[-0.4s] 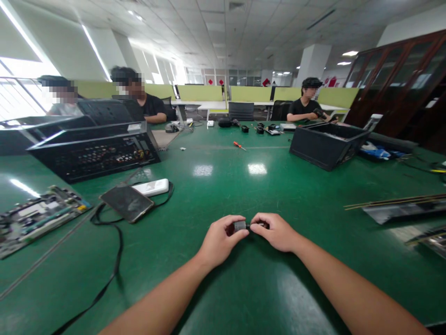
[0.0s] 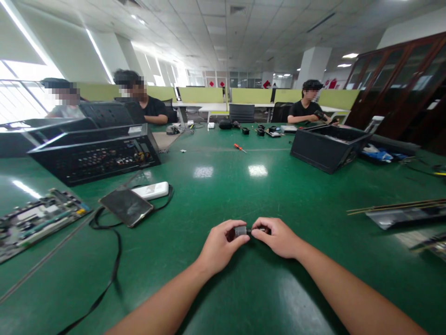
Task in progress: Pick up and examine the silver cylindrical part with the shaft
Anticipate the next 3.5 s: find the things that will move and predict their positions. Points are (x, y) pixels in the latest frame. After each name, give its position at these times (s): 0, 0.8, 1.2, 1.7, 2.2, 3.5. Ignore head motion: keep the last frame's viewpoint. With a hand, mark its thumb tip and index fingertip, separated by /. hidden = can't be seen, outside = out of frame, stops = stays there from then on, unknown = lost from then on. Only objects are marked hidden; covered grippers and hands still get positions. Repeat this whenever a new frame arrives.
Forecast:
right hand: (252, 232)/(252, 235) (254, 231)/(253, 234) (255, 230)/(256, 234) (257, 229)/(257, 233) (258, 228)/(258, 233) (262, 227)/(262, 232)

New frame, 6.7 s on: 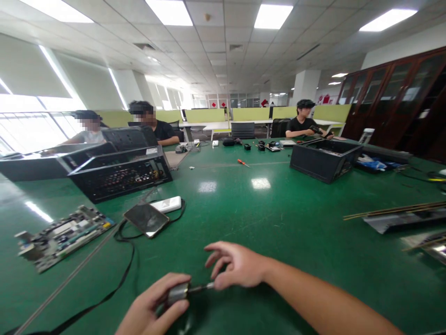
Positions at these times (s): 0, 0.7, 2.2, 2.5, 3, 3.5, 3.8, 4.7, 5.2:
silver cylindrical part with shaft: (184, 292) (250, 234) stops
left hand: (202, 291)/(203, 275) (252, 240)/(252, 230) (253, 239)/(253, 230) (252, 239)/(252, 230) (252, 239)/(252, 230) (251, 239)/(251, 229) (251, 238)/(251, 229) stops
right hand: (213, 292)/(203, 249) (257, 241)/(253, 230) (257, 237)/(255, 236) (257, 236)/(255, 236) (259, 236)/(257, 236) (260, 235)/(258, 236) (261, 234)/(259, 236) (262, 232)/(261, 234) (264, 232)/(263, 234)

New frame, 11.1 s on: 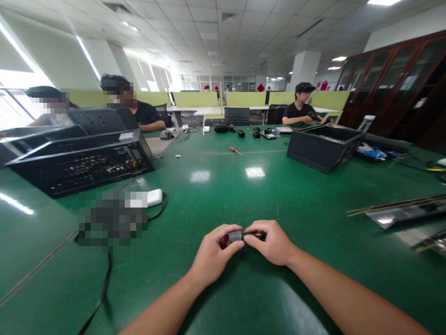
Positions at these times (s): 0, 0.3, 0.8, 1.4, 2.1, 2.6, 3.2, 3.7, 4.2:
right hand: (246, 238)/(242, 239) (246, 237)/(242, 238) (246, 237)/(243, 238) (247, 236)/(244, 238) (248, 237)/(244, 238) (249, 235)/(246, 237) (249, 233)/(247, 235) stops

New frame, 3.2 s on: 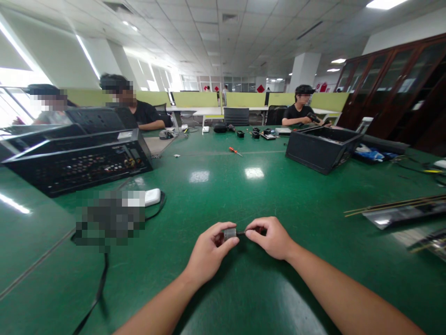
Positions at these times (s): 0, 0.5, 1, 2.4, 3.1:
left hand: (238, 238)/(237, 227) (237, 237)/(236, 226) (236, 235)/(235, 225) (232, 232)/(231, 222) (231, 231)/(230, 222)
right hand: (247, 233)/(245, 235) (248, 232)/(245, 235) (249, 231)/(246, 233) (251, 228)/(248, 231) (266, 209)/(264, 215)

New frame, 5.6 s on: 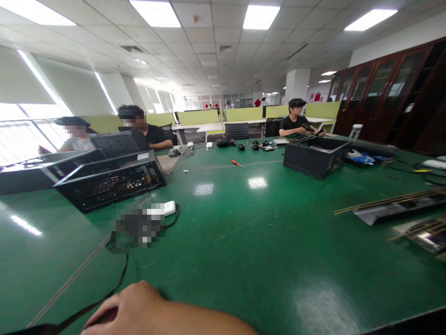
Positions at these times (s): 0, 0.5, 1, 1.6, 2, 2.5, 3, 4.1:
silver cylindrical part with shaft: hidden (101, 328) (181, 297) (237, 243) stops
right hand: outside outside (211, 268)/(203, 261) (247, 243)/(243, 233) (245, 244)/(244, 245) stops

